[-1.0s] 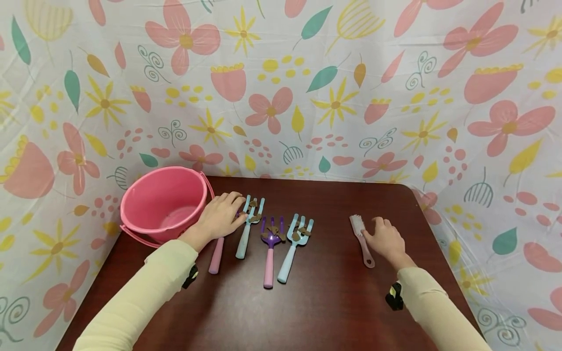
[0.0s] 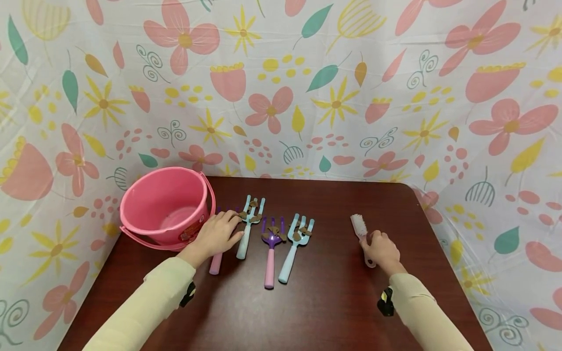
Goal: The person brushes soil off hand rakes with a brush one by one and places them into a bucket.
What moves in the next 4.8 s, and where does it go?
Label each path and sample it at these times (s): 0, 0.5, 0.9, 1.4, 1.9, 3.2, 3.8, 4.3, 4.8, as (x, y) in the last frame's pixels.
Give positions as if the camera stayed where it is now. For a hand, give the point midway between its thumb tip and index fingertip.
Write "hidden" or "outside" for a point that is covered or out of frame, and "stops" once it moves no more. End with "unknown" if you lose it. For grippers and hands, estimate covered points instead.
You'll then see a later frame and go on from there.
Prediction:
left hand: (251, 226) (246, 234) (242, 241) (239, 244) (236, 247) (229, 252) stops
right hand: (376, 241) (377, 246) (377, 248) (377, 250) (376, 249) (369, 244) (364, 244) stops

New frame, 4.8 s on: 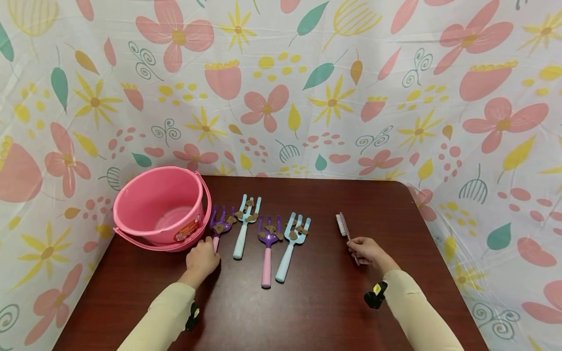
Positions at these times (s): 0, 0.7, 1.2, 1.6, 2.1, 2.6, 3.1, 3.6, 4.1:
purple hand rake with pink handle: (217, 236) (214, 237) (214, 236) (218, 235) (230, 232) (241, 231) (253, 234) (262, 235) (269, 237)
pink scrub brush: (349, 236) (347, 234) (349, 231) (348, 230) (343, 226) (335, 226) (321, 225) (308, 226) (299, 230)
left hand: (222, 250) (218, 253) (215, 252) (218, 250) (227, 247) (236, 246) (248, 244) (258, 245) (265, 246)
right hand: (358, 244) (357, 242) (360, 239) (359, 237) (356, 233) (347, 232) (334, 233) (323, 234) (316, 238)

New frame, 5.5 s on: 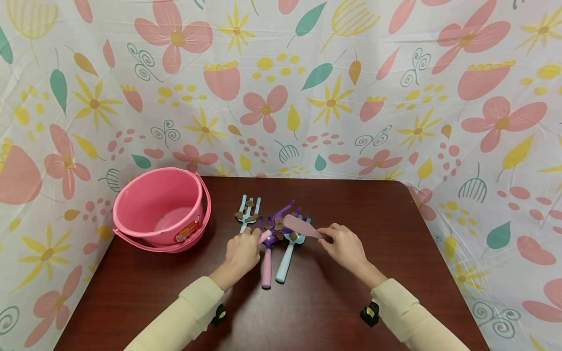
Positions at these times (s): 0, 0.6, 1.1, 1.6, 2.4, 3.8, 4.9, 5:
pink scrub brush: (310, 230) (316, 230) (323, 232) (331, 235) (341, 234) (295, 228) (298, 228) (300, 228)
right hand: (327, 237) (332, 236) (340, 238) (348, 241) (359, 241) (314, 233) stops

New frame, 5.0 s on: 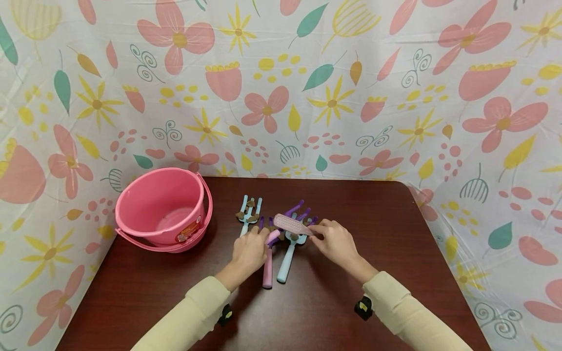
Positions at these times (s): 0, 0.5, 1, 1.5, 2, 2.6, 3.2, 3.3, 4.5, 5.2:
purple hand rake with pink handle: (280, 231) (280, 232) (280, 232) (278, 232) (277, 231) (268, 227) (270, 225) (272, 225) (276, 221) (273, 220)
pink scrub brush: (301, 228) (305, 229) (308, 229) (309, 229) (311, 230) (319, 230) (306, 222) (302, 222) (294, 219) (298, 217)
left hand: (276, 241) (276, 241) (275, 241) (274, 240) (274, 240) (265, 236) (267, 235) (269, 235) (272, 231) (269, 230)
right hand: (319, 234) (323, 234) (326, 234) (327, 234) (330, 235) (337, 235) (323, 229) (319, 228) (310, 224) (315, 223)

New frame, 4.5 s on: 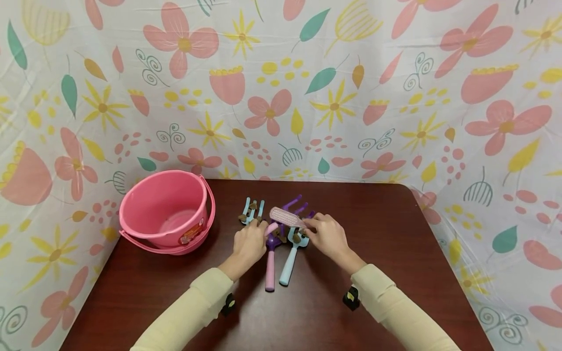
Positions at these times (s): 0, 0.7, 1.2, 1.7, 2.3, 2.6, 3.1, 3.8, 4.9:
pink scrub brush: (296, 221) (301, 219) (304, 220) (307, 221) (303, 221) (296, 223) (297, 223) (302, 223) (311, 215)
right hand: (313, 227) (318, 225) (321, 226) (324, 226) (321, 227) (313, 229) (314, 228) (320, 226) (327, 221)

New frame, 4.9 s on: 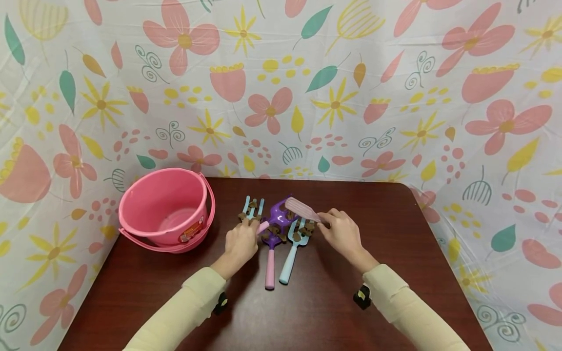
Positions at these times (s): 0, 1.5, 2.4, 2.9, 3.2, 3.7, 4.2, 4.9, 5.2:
purple hand rake with pink handle: (269, 222) (259, 216) (255, 215) (257, 218) (260, 217) (263, 217) (268, 217) (272, 217) (275, 219)
pink scrub brush: (311, 214) (305, 213) (316, 215) (320, 214) (322, 213) (321, 213) (314, 213) (301, 214) (295, 216)
left hand: (264, 232) (256, 225) (253, 225) (258, 227) (263, 229) (268, 231) (277, 233) (282, 232) (284, 233)
right hand: (327, 220) (322, 217) (332, 219) (336, 219) (337, 219) (336, 219) (329, 218) (316, 219) (312, 220)

